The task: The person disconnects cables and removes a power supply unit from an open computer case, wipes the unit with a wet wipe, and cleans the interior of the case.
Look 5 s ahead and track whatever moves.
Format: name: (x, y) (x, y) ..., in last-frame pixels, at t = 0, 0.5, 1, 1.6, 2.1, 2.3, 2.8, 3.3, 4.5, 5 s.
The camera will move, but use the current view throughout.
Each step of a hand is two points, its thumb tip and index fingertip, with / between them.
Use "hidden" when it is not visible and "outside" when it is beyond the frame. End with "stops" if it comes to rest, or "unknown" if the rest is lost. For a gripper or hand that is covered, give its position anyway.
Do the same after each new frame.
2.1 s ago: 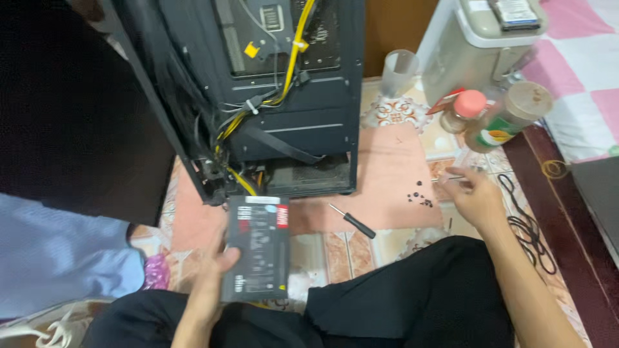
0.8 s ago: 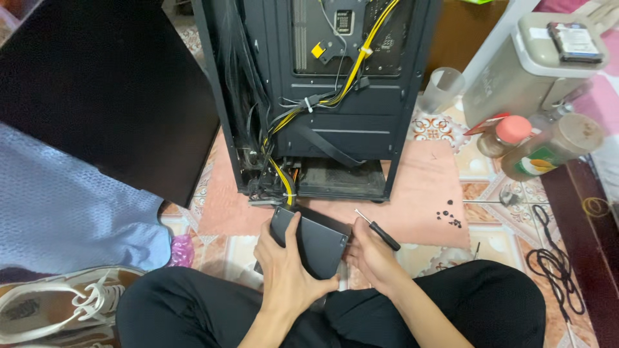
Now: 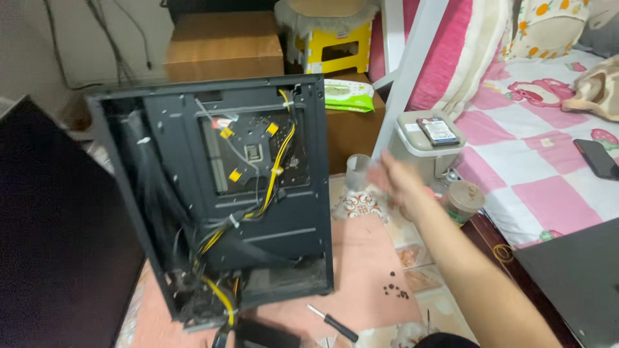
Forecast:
black power supply unit: (93, 122) outside (111, 150) (238, 347) stops
green and white wet wipes pack: (346, 95) (356, 85) (416, 195) outside outside outside outside outside outside outside
right hand: (375, 158)/(373, 169) (374, 98)/(373, 106) (475, 194)/(463, 189) outside outside outside outside outside outside outside

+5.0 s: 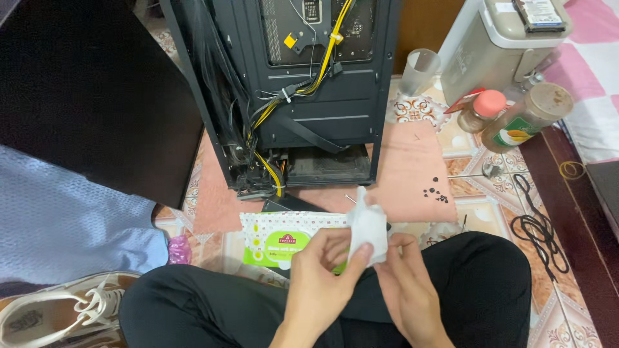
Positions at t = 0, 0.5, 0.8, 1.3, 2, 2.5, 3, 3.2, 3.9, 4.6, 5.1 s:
white wet wipe: (368, 230) (342, 236) (317, 227) (366, 235) (374, 257) (373, 262) (365, 248) (354, 247) (342, 166) hidden hidden
left hand: (357, 243)/(353, 233) (297, 219)/(304, 224) (303, 214)/(306, 222) (424, 330)/(397, 306) (352, 225)/(349, 259) (362, 239)/(384, 265) (344, 222)/(346, 243) (350, 232)/(351, 208) (198, 123)/(181, 111) (208, 128)/(213, 124) (211, 128)/(218, 133)
right hand: (395, 247)/(391, 245) (413, 249)/(415, 242) (403, 244)/(398, 229) (421, 229)/(403, 241) (401, 220)/(364, 225) (387, 235)/(365, 231) (387, 236)/(377, 221) (377, 242)/(385, 213) (352, 177)/(348, 167) (337, 147)/(339, 149) (316, 142)/(324, 149)

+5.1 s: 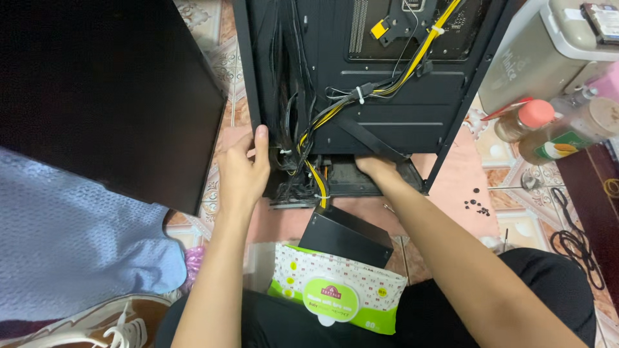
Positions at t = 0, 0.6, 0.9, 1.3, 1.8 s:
white wet wipe: hidden hidden (337, 164) (359, 177) (378, 179)
left hand: (263, 130)/(265, 135) (263, 129)/(269, 148) (265, 127)/(268, 142) (264, 127)/(270, 152) (262, 128)/(269, 149)
right hand: (358, 147)/(364, 155) (330, 151)/(341, 153) (341, 162)/(338, 176) (359, 178)/(353, 185) (377, 184)/(370, 186)

